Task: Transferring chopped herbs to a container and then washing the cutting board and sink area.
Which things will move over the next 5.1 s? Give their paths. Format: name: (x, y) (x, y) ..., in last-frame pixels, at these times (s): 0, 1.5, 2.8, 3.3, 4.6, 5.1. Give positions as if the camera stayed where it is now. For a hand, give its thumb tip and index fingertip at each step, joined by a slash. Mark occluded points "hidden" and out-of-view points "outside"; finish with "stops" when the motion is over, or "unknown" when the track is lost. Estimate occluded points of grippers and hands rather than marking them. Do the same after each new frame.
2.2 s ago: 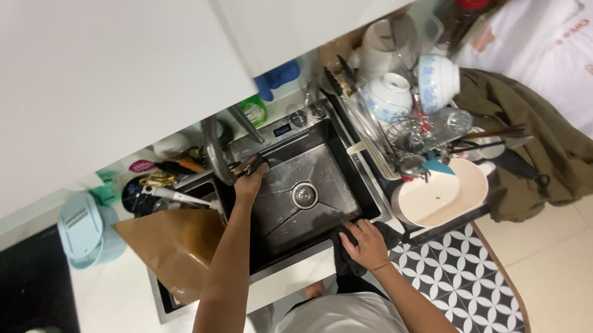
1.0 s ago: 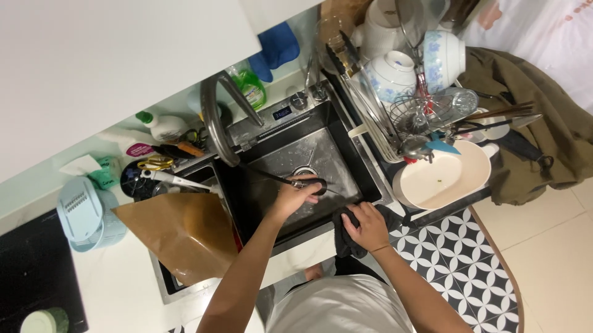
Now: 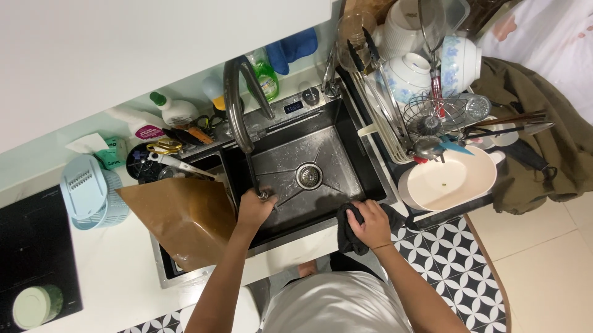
pull-out faucet spray head: (264, 196) (277, 172) (278, 175) (264, 179) (260, 157) (228, 146)
round metal drain strainer: (309, 176) (312, 172) (304, 177) (310, 175) (293, 172) (293, 172)
left hand: (276, 198)/(270, 190) (292, 173)/(287, 163) (287, 176)/(281, 169) (279, 180)/(272, 173) (278, 158)/(263, 160) (286, 195)/(268, 186)
right hand: (349, 211)/(354, 203) (315, 168)/(317, 160) (308, 169)/(311, 165) (318, 166)/(319, 165) (280, 167)/(276, 171) (283, 121)/(280, 126)

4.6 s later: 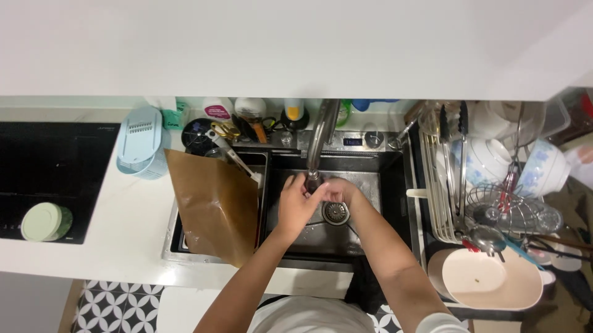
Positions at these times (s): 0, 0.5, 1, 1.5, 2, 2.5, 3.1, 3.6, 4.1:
pull-out faucet spray head: (313, 180) (298, 160) stops
dark gray dishcloth: (365, 285) (364, 275) (363, 266) (147, 224) (197, 252) (373, 249) (267, 232) hidden hidden
white plastic container with handle: (487, 279) (487, 279) (487, 279) (487, 279) (487, 279) (487, 279) (370, 244) (325, 190) (330, 180)
left hand: (326, 186)/(311, 182) (315, 221)/(301, 205) (303, 253)/(301, 251) (172, 234)/(169, 212) (214, 269)/(198, 253) (376, 256)/(363, 236) (271, 229)/(272, 208) (294, 171)/(299, 150) (298, 203)/(296, 202)
right hand: (311, 189)/(306, 191) (336, 151)/(331, 154) (371, 264)/(392, 233) (251, 272)/(259, 236) (324, 303)/(336, 290) (382, 286)/(392, 281) (358, 286)/(356, 272) (318, 222)/(317, 220) (325, 215)/(325, 214)

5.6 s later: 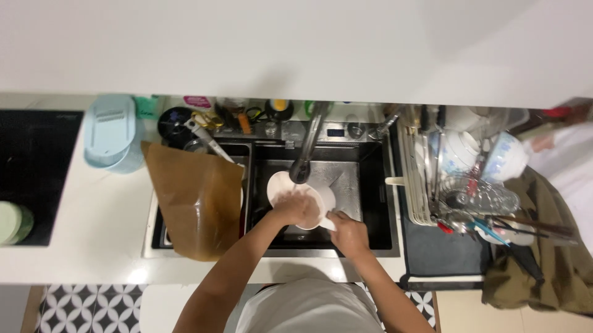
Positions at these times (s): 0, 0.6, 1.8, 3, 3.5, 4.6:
dark gray dishcloth: hidden (282, 193) (279, 221) (273, 210) (272, 209) (284, 201)
white plastic container with handle: (298, 199) (322, 202) (209, 166) (229, 171) (232, 171) (225, 180)
glossy brown sheet: (196, 201) (196, 201) (196, 201) (186, 211) (188, 209) (184, 223)
left hand: (303, 206)/(301, 199) (280, 196)/(280, 188) (195, 157)/(195, 147) (211, 186)/(207, 182) (226, 204)/(230, 211) (283, 207)/(277, 193)
right hand: (332, 231)/(328, 214) (343, 214)/(350, 219) (210, 201)/(206, 213) (283, 213)/(282, 206) (245, 210)/(245, 209) (294, 202)/(281, 193)

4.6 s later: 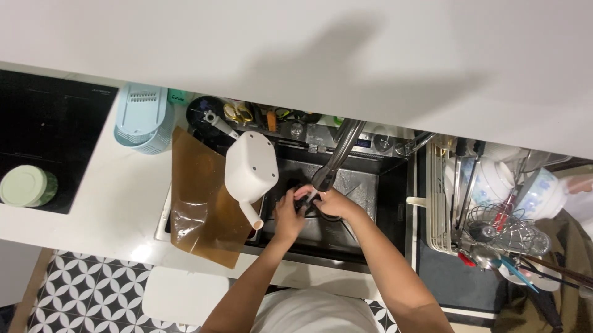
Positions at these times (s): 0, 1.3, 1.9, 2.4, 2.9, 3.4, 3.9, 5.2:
dark gray dishcloth: (302, 201) (329, 211) (306, 187) (326, 222) (337, 209) (328, 212) (324, 218) (319, 215)
left hand: (300, 206)/(296, 191) (327, 182)/(329, 183) (331, 183)/(325, 186) (327, 176)/(320, 183) (317, 187)/(315, 197) (349, 195)/(341, 197) (322, 190)/(322, 187) (302, 229)/(303, 213)
right hand: (312, 203)/(300, 192) (341, 208)/(343, 200) (327, 195)/(318, 202) (327, 198)/(319, 206) (346, 190)/(333, 194) (346, 196)/(331, 197) (332, 197)/(327, 196) (325, 221)/(324, 205)

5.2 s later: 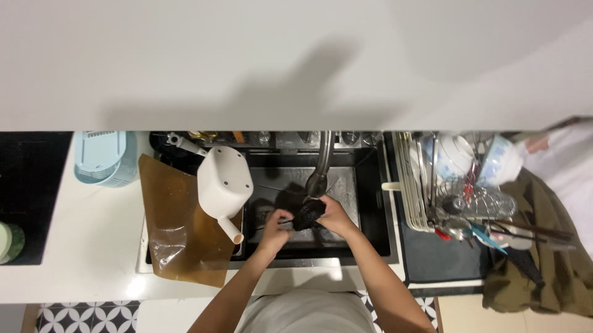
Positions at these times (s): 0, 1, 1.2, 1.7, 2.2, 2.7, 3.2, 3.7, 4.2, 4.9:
dark gray dishcloth: (307, 215) (300, 224) (300, 215) (303, 221) (305, 231) (274, 226) (325, 216) (312, 244) (322, 201) (332, 130)
left hand: (293, 230)/(291, 215) (305, 235)/(298, 233) (306, 232)/(298, 229) (305, 233)/(304, 226) (312, 245)/(307, 239) (314, 244)/(315, 239) (313, 228)/(308, 220) (291, 214)/(293, 210) (305, 229)/(300, 216) (359, 102)/(356, 80)
right hand: (314, 220)/(310, 204) (291, 213)/(294, 212) (298, 203)/(297, 208) (303, 213)/(308, 213) (295, 219)/(300, 220) (328, 216)/(330, 206) (324, 223)/(324, 203) (314, 252)/(315, 227) (318, 232)/(323, 221) (374, 141)/(372, 128)

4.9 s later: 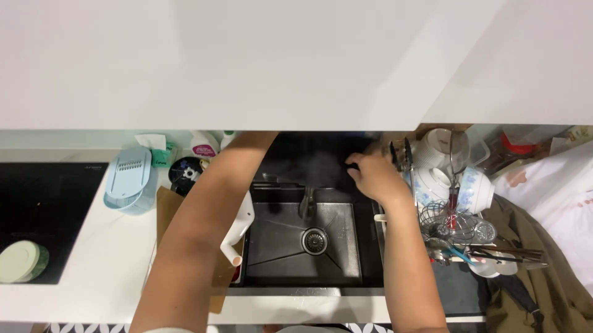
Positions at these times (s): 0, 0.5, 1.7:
dark gray dishcloth: (313, 159) (318, 170) (304, 168)
left hand: (328, 133)/(326, 117) (329, 121)/(331, 119) (328, 230)/(341, 211)
right hand: (352, 167)/(350, 157) (353, 110)/(360, 100) (331, 186)/(327, 167)

